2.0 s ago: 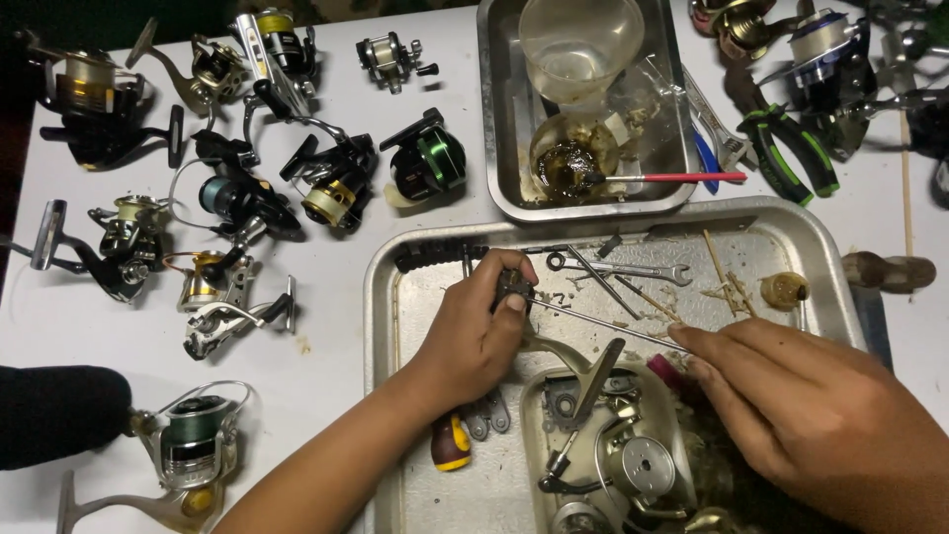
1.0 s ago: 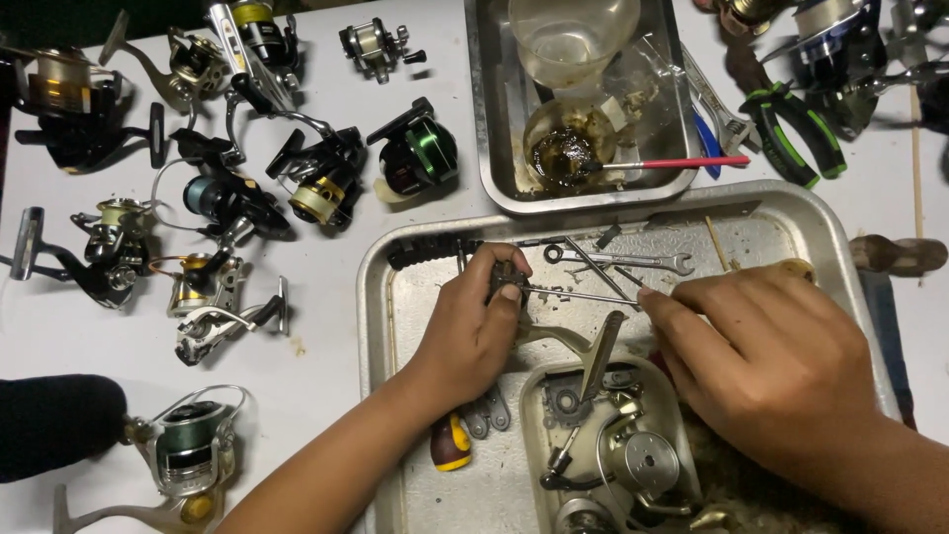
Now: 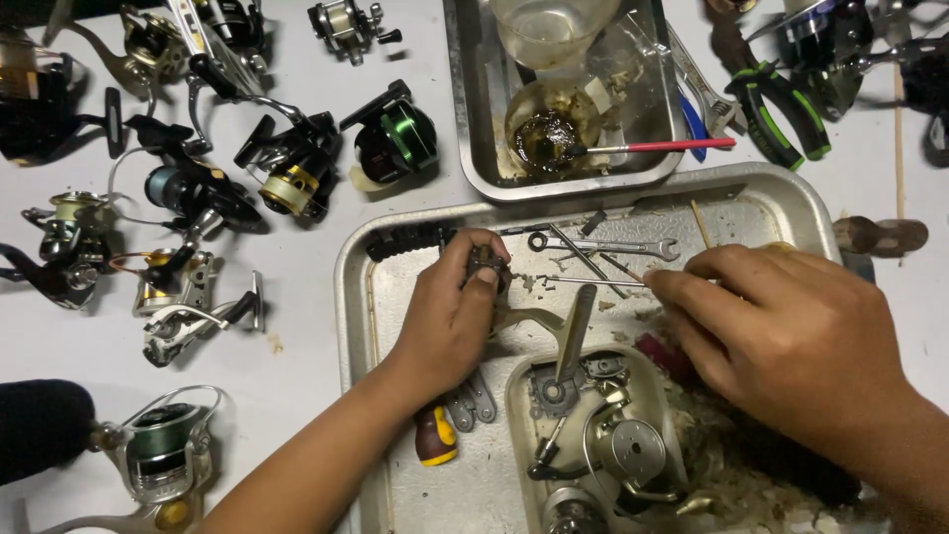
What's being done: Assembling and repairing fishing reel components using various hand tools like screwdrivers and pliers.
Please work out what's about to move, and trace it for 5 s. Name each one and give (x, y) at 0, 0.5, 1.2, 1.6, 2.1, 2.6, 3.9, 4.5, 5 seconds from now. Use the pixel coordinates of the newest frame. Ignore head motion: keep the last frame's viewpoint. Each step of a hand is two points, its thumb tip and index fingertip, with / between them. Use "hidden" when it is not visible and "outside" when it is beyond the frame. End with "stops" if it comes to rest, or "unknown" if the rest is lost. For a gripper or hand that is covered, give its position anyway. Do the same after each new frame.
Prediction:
fishing reel body with silver foot: (507, 307) (490, 288) (463, 262) (434, 249) (457, 273) (502, 293) (521, 314) (489, 302) (480, 302)
long red-handled screwdriver: (641, 285) (607, 295) (562, 313) (533, 316) (564, 254) (563, 233) (562, 239) (574, 221) (614, 276)
left hand: (484, 271)/(503, 263) (464, 256)/(491, 251) (433, 238)/(477, 225) (424, 236)/(451, 217) (453, 245)/(494, 240) (503, 266)/(550, 287) (515, 290)/(562, 290) (508, 264)/(526, 292) (492, 256)/(520, 282)
right hand: (663, 293)/(658, 283) (641, 307)/(626, 289) (576, 303)/(588, 303) (553, 303)/(570, 307) (571, 276)/(572, 268) (513, 294)/(517, 287) (520, 289)/(522, 274) (581, 250)/(531, 212) (677, 297)/(635, 274)

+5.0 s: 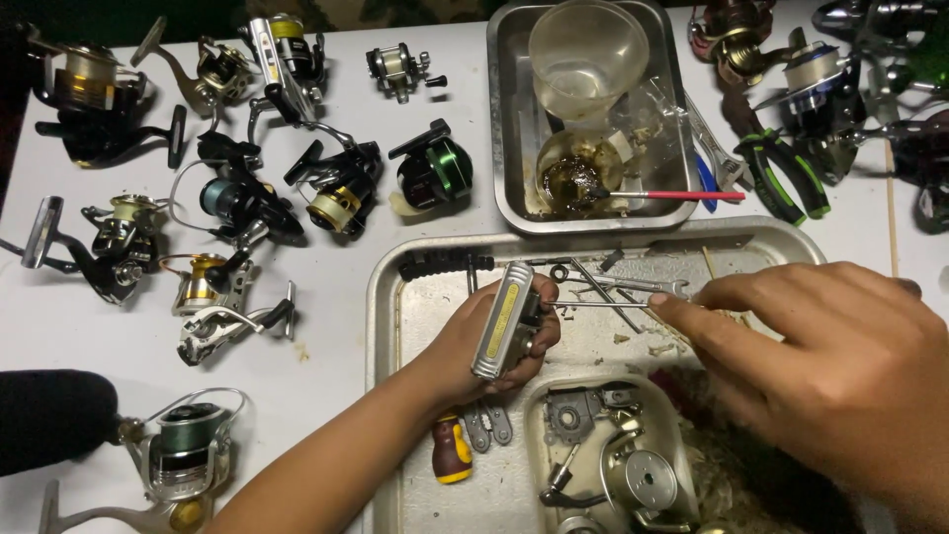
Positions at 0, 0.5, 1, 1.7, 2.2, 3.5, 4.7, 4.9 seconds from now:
fishing reel body with silver foot: (510, 323) (516, 327) (533, 333) (555, 341) (551, 333) stops
long red-handled screwdriver: (644, 306) (630, 307) (632, 314) (631, 337) (630, 330) (635, 320) stops
left hand: (525, 282)/(549, 307) (532, 286)/(553, 306) (522, 301)/(561, 302) (542, 306)/(555, 304) (538, 298)/(550, 296) stops
right hand: (700, 328)/(663, 304) (661, 336)/(648, 305) (645, 358)/(652, 318) (642, 360)/(664, 344) (639, 351)/(652, 336) (659, 323)/(662, 330) (682, 332)/(661, 321) (660, 364)/(655, 311)

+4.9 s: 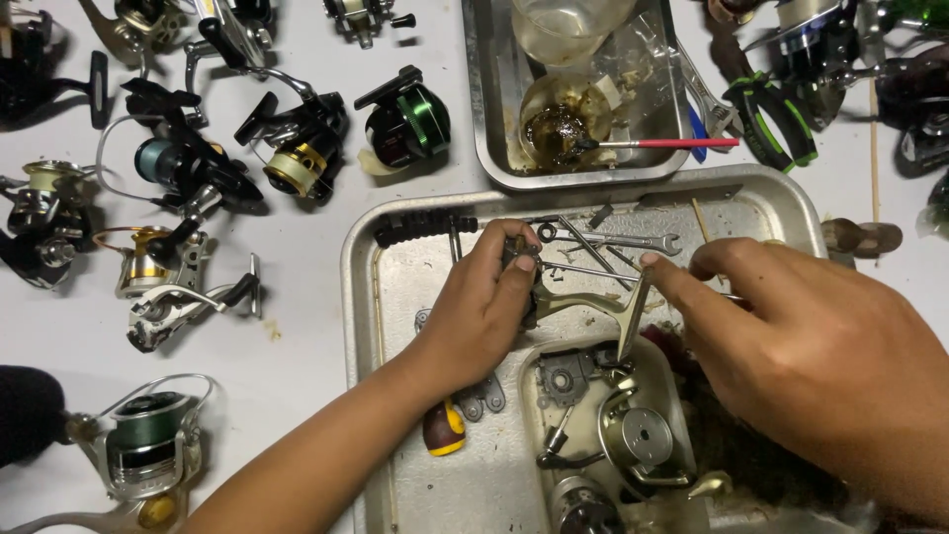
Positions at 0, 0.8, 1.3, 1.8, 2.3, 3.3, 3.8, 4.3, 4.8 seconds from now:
fishing reel body with silver foot: (543, 294) (539, 286) (534, 284) (477, 253) (448, 243) (469, 224) (469, 221) (455, 215) (440, 210)
long red-handled screwdriver: (635, 279) (669, 300) (704, 263) (684, 289) (620, 328) (782, 224) (749, 328) (613, 342) (605, 292)
rectangular plastic tub of reel parts: (608, 441) (608, 441) (608, 441) (608, 441) (602, 431) (744, 385) (689, 454) (612, 466) (605, 455)
left hand: (526, 259)/(538, 253) (520, 248)/(529, 248) (517, 248)/(541, 256) (478, 219)/(502, 231) (459, 206)/(479, 218) (442, 213)/(461, 237) (439, 208)/(476, 234) (437, 204)/(474, 210) (427, 192)/(466, 203)
right hand: (658, 323)/(654, 267) (743, 343)/(703, 323) (746, 299)/(726, 257) (713, 315)/(680, 292) (629, 351)/(611, 331) (769, 262)/(751, 252) (715, 336)/(690, 317) (630, 359)/(608, 344) (608, 325)/(592, 326)

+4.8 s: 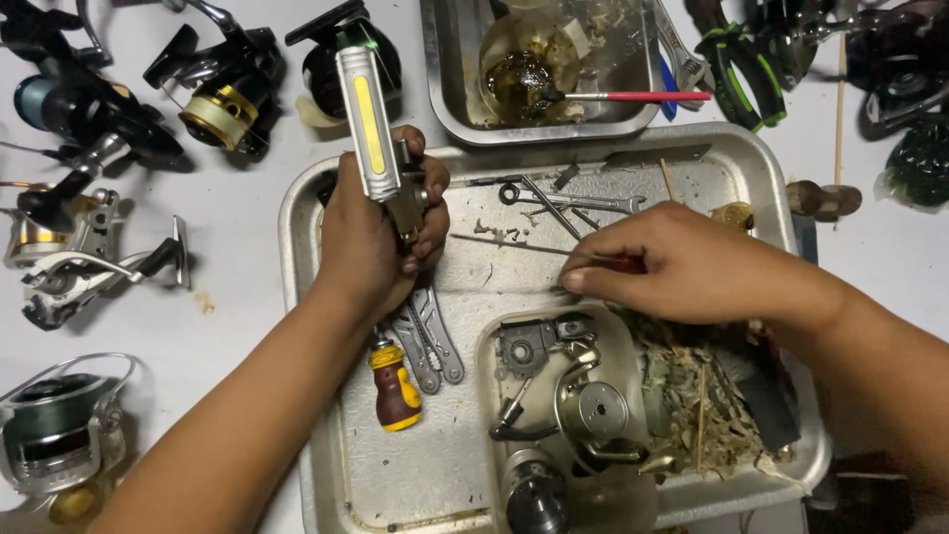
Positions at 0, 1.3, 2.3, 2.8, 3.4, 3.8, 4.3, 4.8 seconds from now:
fishing reel body with silver foot: (389, 160) (380, 158) (382, 153) (364, 158) (364, 157) (368, 154) (362, 152) (382, 162)
long red-handled screwdriver: (571, 254) (537, 307) (534, 313) (551, 247) (554, 266) (554, 251) (549, 270) (580, 220)
left hand: (372, 138)/(419, 153) (363, 134)/(410, 147) (364, 139)/(409, 147) (360, 122)/(398, 142) (364, 125)/(398, 140) (343, 127)/(398, 142) (347, 127)/(396, 138) (365, 130)/(415, 148)
right hand: (573, 288)/(557, 290) (549, 340)/(549, 330) (551, 325)/(535, 319) (577, 249)/(556, 245) (579, 270)/(562, 261) (582, 251)/(564, 244) (565, 269)/(556, 265) (619, 230)/(610, 228)

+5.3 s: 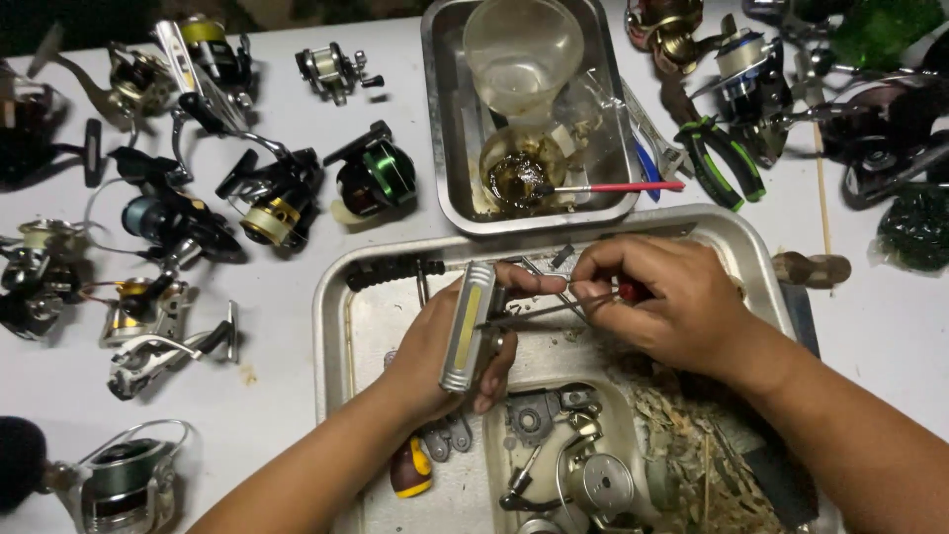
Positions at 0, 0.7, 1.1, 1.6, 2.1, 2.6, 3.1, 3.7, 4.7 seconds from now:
fishing reel body with silver foot: (474, 326) (474, 362) (441, 336) (426, 312) (440, 317) (465, 326) (464, 322) (481, 307) (487, 314)
long red-handled screwdriver: (586, 301) (594, 315) (586, 245) (604, 243) (598, 253) (596, 259) (599, 258) (601, 279) (589, 287)
left hand: (525, 307)/(544, 293) (492, 300)/(549, 297) (473, 277)/(523, 269) (433, 254)/(480, 233) (420, 254)/(480, 235) (442, 274)/(485, 238) (438, 271)/(487, 244) (457, 268)/(479, 243) (464, 273)/(487, 249)
right hand: (581, 299)/(583, 279) (557, 307)/(560, 290) (622, 274)/(591, 239) (643, 250)/(623, 240) (628, 258)/(616, 249) (619, 275)/(611, 259) (618, 270)/(617, 261) (634, 291)/(622, 277) (616, 301)/(605, 288)

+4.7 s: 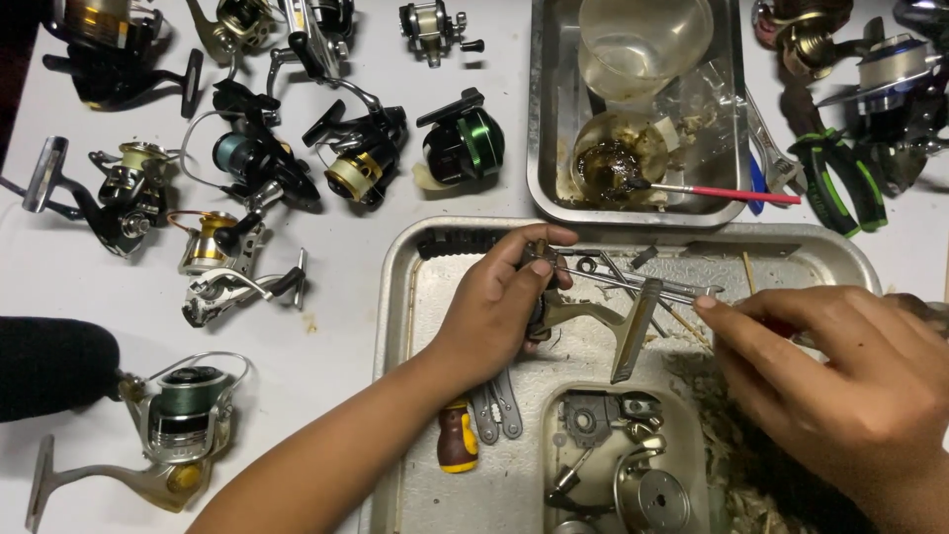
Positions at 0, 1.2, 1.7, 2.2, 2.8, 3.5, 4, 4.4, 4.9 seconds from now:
long red-handled screwdriver: (685, 298) (686, 307) (693, 310) (693, 312) (686, 305) (728, 302) (721, 309) (724, 310) (729, 304)
right hand: (715, 318)/(706, 302) (706, 318)/(716, 314) (724, 326)/(722, 319) (707, 312)/(724, 324) (739, 333)/(707, 306) (764, 346)/(770, 278) (759, 348)/(754, 296) (761, 347)/(782, 303) (769, 347)/(782, 300)

